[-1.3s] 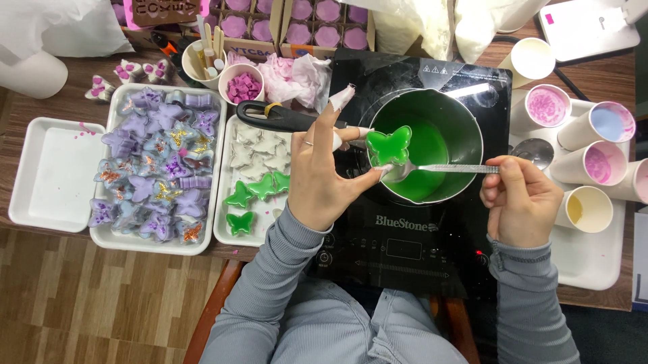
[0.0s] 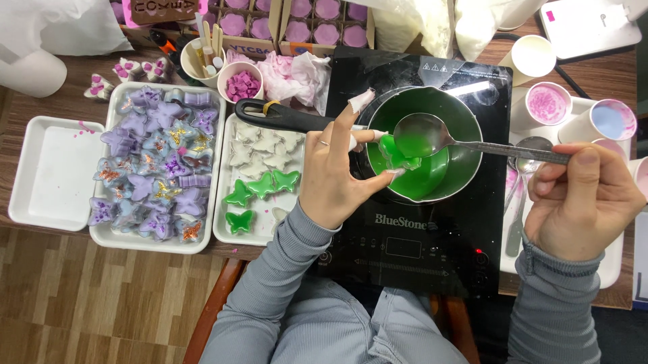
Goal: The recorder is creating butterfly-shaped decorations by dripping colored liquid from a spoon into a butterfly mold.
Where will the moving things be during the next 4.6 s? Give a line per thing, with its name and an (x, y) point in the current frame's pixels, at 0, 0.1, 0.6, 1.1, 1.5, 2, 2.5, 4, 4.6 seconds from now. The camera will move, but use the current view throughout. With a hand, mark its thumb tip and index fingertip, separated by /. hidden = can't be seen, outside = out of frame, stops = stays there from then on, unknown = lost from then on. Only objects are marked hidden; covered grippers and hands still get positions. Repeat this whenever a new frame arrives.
green-filled butterfly mold: (398, 156) (397, 156) (398, 152) (395, 152) (396, 152) (397, 153) (397, 156) (393, 158) (375, 172)
long metal spoon: (484, 148) (484, 148) (511, 128) (464, 149) (449, 165) (501, 126) (487, 145) (447, 145) (430, 150)
left hand: (397, 175)/(361, 95) (397, 175)/(361, 95) (394, 176)/(358, 98) (391, 176)/(357, 100) (388, 177)/(354, 101) (392, 176)/(356, 103) (399, 175)/(363, 99) (389, 183)/(352, 106) (372, 196)/(331, 123)
right hand: (582, 153)/(555, 161) (585, 149)/(555, 162) (594, 142)/(572, 148) (527, 142)/(509, 149) (501, 151)/(486, 155) (588, 136)/(565, 153) (592, 151)/(565, 159) (498, 151)/(500, 147) (398, 196)/(411, 143)

